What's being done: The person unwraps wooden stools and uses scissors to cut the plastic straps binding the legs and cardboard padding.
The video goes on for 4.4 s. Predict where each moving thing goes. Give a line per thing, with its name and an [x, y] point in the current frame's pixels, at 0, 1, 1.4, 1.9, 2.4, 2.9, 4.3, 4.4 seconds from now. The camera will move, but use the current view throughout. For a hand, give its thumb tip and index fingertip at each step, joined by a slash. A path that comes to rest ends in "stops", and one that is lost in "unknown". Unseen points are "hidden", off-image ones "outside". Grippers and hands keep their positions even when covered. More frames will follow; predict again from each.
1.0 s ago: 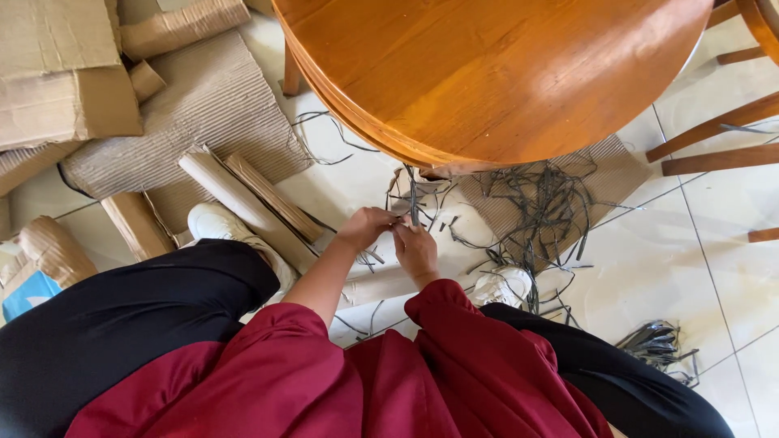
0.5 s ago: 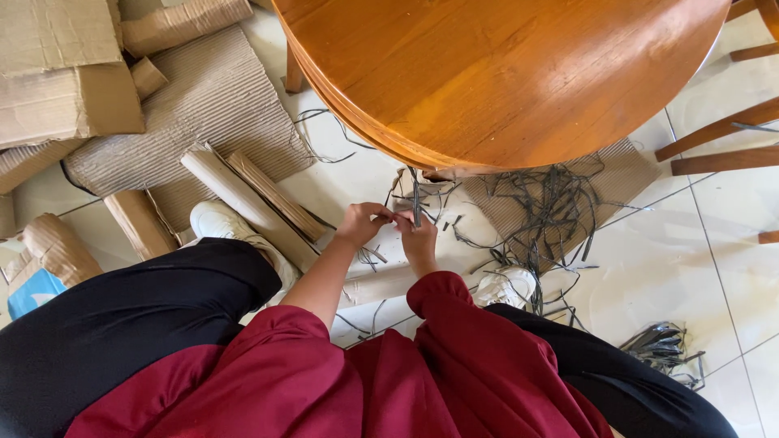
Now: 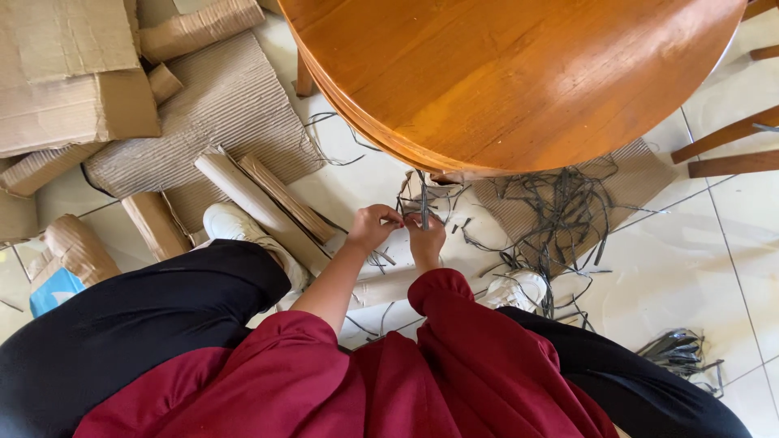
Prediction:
left hand: [400, 226]/[401, 222] [395, 226]/[394, 223] [379, 202]/[380, 199] [378, 193]/[379, 191] [407, 211]/[407, 214] [405, 213]/[405, 208] stops
right hand: [404, 219]/[407, 216] [412, 222]/[401, 224] [420, 222]/[416, 221] [435, 222]/[431, 218] [436, 230]/[431, 228] [408, 233]/[406, 232] [406, 208]/[412, 215] [407, 210]/[412, 215]

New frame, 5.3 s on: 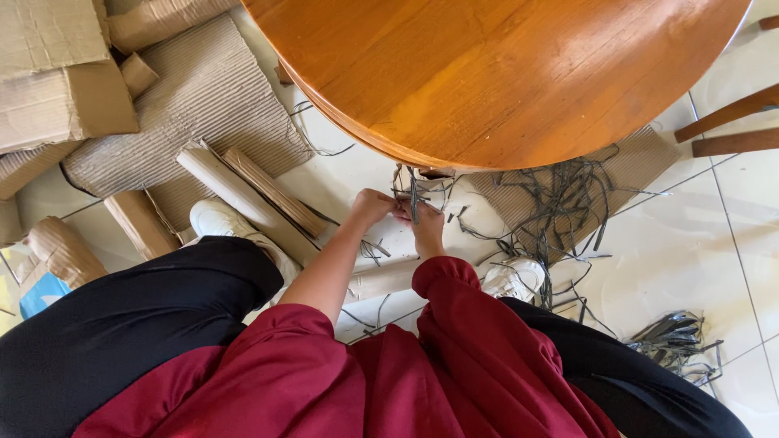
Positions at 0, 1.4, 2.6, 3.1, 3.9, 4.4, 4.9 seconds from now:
round wooden stool with cardboard wrapping: [494, 63] [494, 63] outside outside outside outside outside
left hand: [397, 206]/[393, 202] [388, 202]/[384, 200] [261, 23]/[305, 14] [263, 63]/[301, 43] [304, 82]/[334, 63] [259, 21]/outside outside
right hand: [400, 201]/[403, 206] [416, 208]/[417, 204] [507, 164]/[497, 175] [570, 119]/[551, 73] [536, 66]/[515, 60] [415, 177]/[395, 162] [414, 153]/[411, 117]

